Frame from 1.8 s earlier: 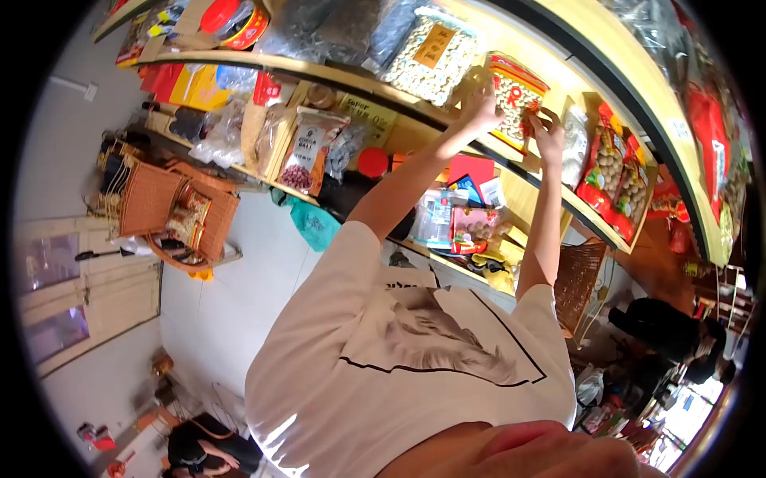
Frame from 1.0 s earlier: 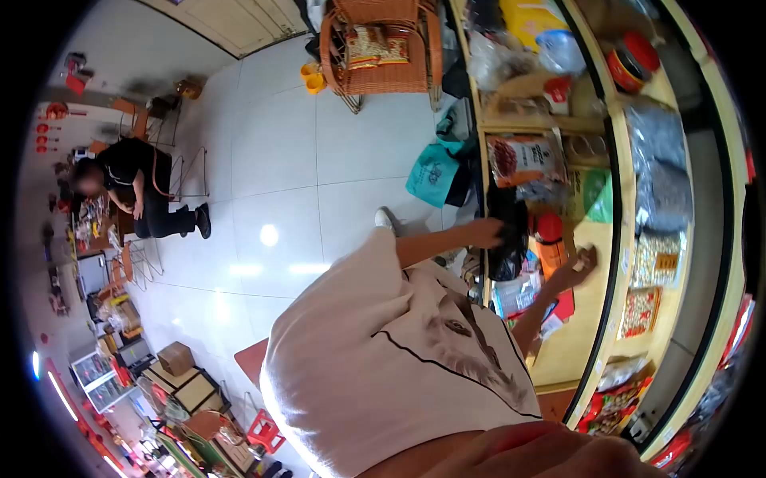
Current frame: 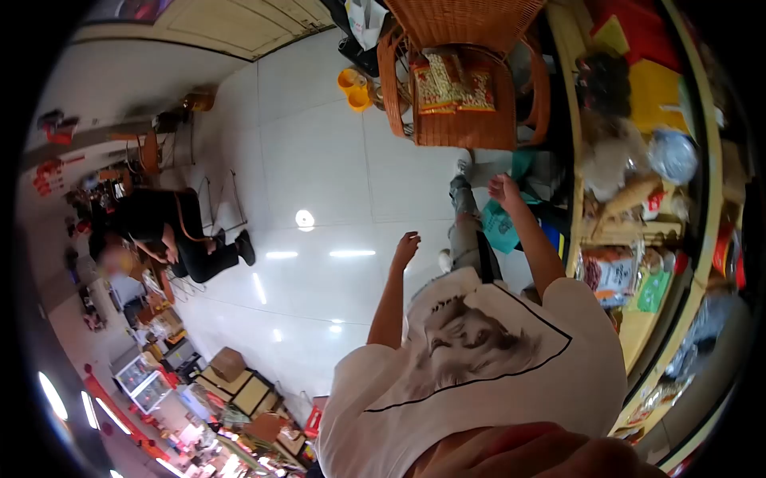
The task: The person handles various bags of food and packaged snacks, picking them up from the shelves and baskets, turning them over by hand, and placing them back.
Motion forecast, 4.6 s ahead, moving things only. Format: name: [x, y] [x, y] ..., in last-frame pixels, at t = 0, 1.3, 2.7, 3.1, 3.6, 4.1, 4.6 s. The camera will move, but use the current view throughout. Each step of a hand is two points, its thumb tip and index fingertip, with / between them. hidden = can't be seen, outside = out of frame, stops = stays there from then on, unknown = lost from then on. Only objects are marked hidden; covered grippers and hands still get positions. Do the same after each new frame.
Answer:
red and yellow bag of nuts: [476, 90] [482, 181] [456, 419] [526, 423] [584, 448] [640, 442] [636, 439]
left hand: [421, 237]/[420, 232] [454, 173]/[461, 159] [469, 414]/[467, 407] [541, 406]/[540, 394] [573, 439]/[585, 433] [633, 433]/[644, 429] [496, 336]/[492, 327]
right hand: [498, 176]/[492, 178] [474, 192]/[488, 193] [441, 419]/[443, 410] [509, 431]/[509, 420] [570, 451]/[573, 447] [628, 435]/[633, 437] [562, 388]/[569, 378]

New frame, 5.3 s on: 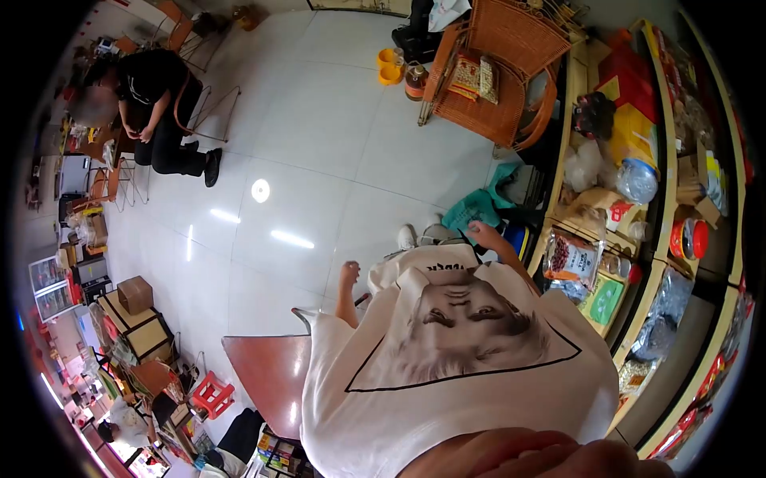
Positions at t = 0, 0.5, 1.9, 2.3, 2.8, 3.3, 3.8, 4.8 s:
red and yellow bag of nuts: [466, 75] [466, 75] [471, 100] [451, 129] [466, 205] [503, 369] [518, 402] [588, 434]
left hand: [356, 262]/[358, 262] [393, 169]/[392, 173] [470, 98]/[460, 96] [440, 126]/[437, 126] [455, 196]/[454, 186] [504, 365]/[511, 352] [515, 397]/[528, 388] [582, 431]/[586, 427]
right hand: [466, 232]/[471, 226] [483, 133]/[484, 137] [482, 97]/[477, 101] [464, 124]/[464, 125] [472, 215]/[474, 209] [489, 382]/[501, 381] [507, 411]/[509, 408] [587, 436]/[590, 438]

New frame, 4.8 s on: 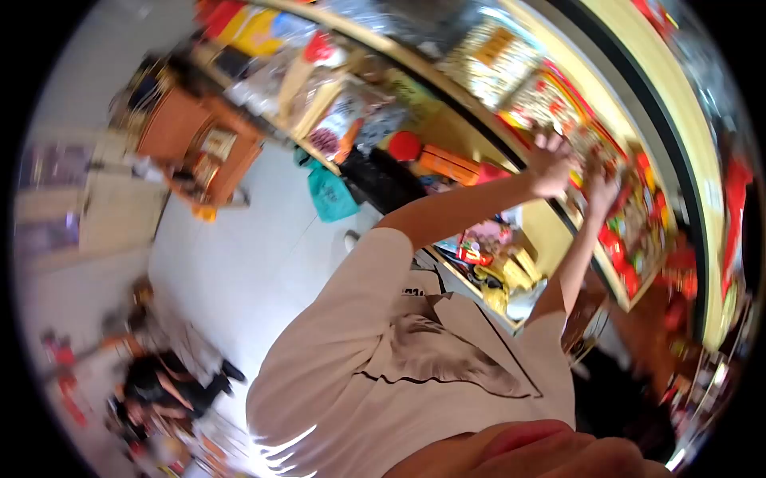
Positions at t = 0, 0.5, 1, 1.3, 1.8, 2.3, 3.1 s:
red and yellow bag of nuts: [589, 161] [573, 146] hidden hidden hidden hidden hidden
left hand: [569, 175]/[569, 162] [529, 190]/[537, 173] [287, 284]/[289, 281] [281, 363]/[287, 363] [250, 309]/[250, 308] [198, 182]/[195, 184] [194, 189]/[202, 187]
right hand: [595, 164]/[606, 156] [572, 148]/[605, 150] [238, 257]/[237, 253] [208, 267]/[207, 263] [276, 207]/[282, 207] [196, 167]/[200, 160] [197, 175]/[207, 175]

